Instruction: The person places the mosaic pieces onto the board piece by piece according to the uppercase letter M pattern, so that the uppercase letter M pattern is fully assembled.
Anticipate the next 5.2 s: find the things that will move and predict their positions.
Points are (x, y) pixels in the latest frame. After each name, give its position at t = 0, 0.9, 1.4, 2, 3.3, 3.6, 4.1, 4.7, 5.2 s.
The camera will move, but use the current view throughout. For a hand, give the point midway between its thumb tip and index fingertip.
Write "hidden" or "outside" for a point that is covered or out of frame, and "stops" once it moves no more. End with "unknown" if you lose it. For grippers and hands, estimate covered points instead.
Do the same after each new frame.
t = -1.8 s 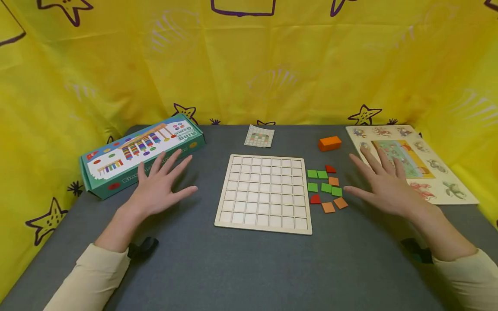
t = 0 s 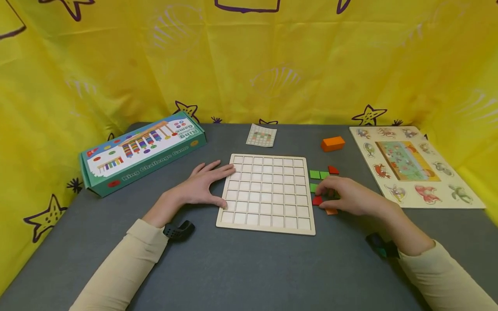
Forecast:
red quarter-circle mosaic tile: (317, 200) (317, 200) (317, 203) (314, 198) (281, 175) (272, 173) (263, 173) (249, 174) (245, 177)
right hand: (316, 204) (315, 203) (316, 202) (314, 196) (281, 173) (272, 172) (261, 170) (247, 171) (243, 172)

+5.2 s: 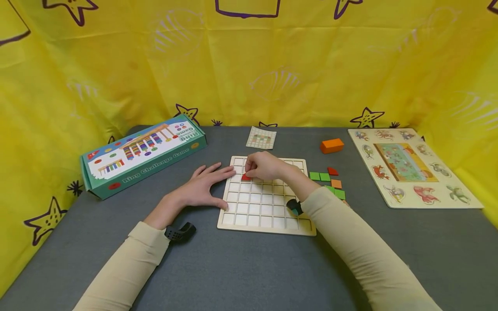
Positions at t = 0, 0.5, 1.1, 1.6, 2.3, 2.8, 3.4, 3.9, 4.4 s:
right hand: (244, 174) (244, 177) (246, 174) (262, 167) (281, 171) (297, 172) (311, 175) (313, 177) (306, 168)

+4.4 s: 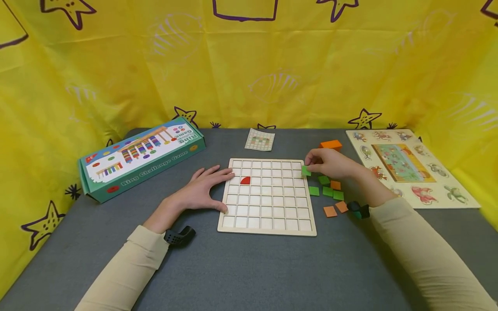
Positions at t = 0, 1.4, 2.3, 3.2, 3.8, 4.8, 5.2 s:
green square mosaic tile: (306, 171) (255, 180) stops
orange square mosaic tile: (335, 185) (335, 185) (335, 185) (335, 185) (335, 185) (333, 181) (315, 176)
right hand: (304, 169) (252, 177) (263, 172) (311, 176) (328, 182) (329, 180) (311, 175)

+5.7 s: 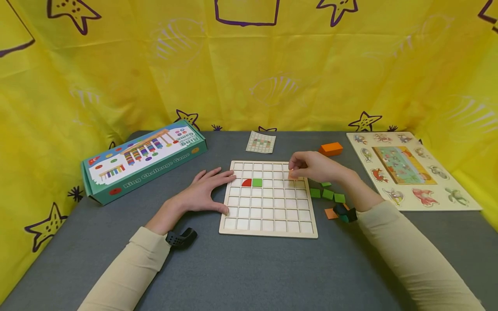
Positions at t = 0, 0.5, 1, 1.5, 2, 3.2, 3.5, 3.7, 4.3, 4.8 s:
orange square mosaic tile: (293, 175) (275, 177) (268, 181) stops
green square mosaic tile: (326, 184) (326, 184) (326, 184) (326, 184) (326, 184) (326, 184) (326, 184) (324, 181) (324, 185) (310, 181)
right hand: (289, 174) (271, 177) (263, 180) (265, 180) (277, 177) (316, 181) (319, 183) (320, 183) (320, 181) (306, 177)

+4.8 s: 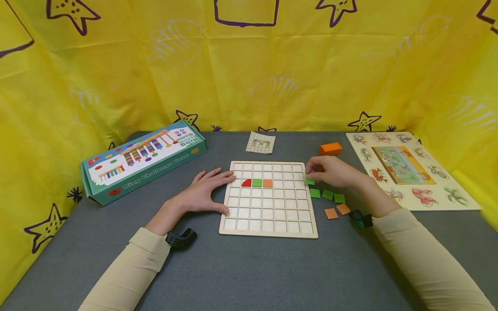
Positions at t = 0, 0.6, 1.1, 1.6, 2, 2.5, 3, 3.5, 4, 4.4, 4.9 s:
green square mosaic tile: (310, 181) (287, 181) (279, 183) stops
red quarter-circle mosaic tile: (331, 174) (331, 174) (331, 174) (331, 174) (331, 174) (331, 174) (331, 174) (331, 174) (331, 174) (328, 171) (312, 172)
right hand: (305, 177) (282, 177) (273, 180) (275, 180) (286, 174) (306, 174) (321, 175) (327, 175) (328, 175) (325, 174) (309, 175)

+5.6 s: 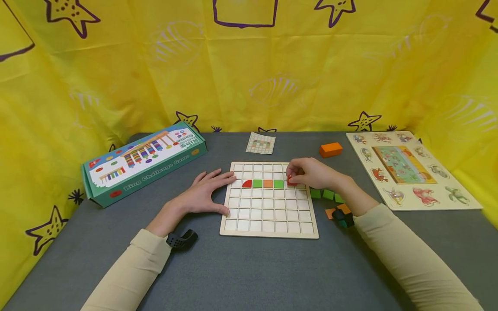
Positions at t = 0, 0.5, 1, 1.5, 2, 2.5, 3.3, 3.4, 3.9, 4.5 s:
green square mosaic tile: (315, 194) (315, 194) (315, 194) (315, 194) (315, 194) (315, 193) (302, 186) (297, 186) (272, 186) (249, 189)
right hand: (287, 180) (285, 183) (291, 181) (303, 184) (311, 192) (313, 196) (299, 185) (293, 185) (268, 184) (244, 186)

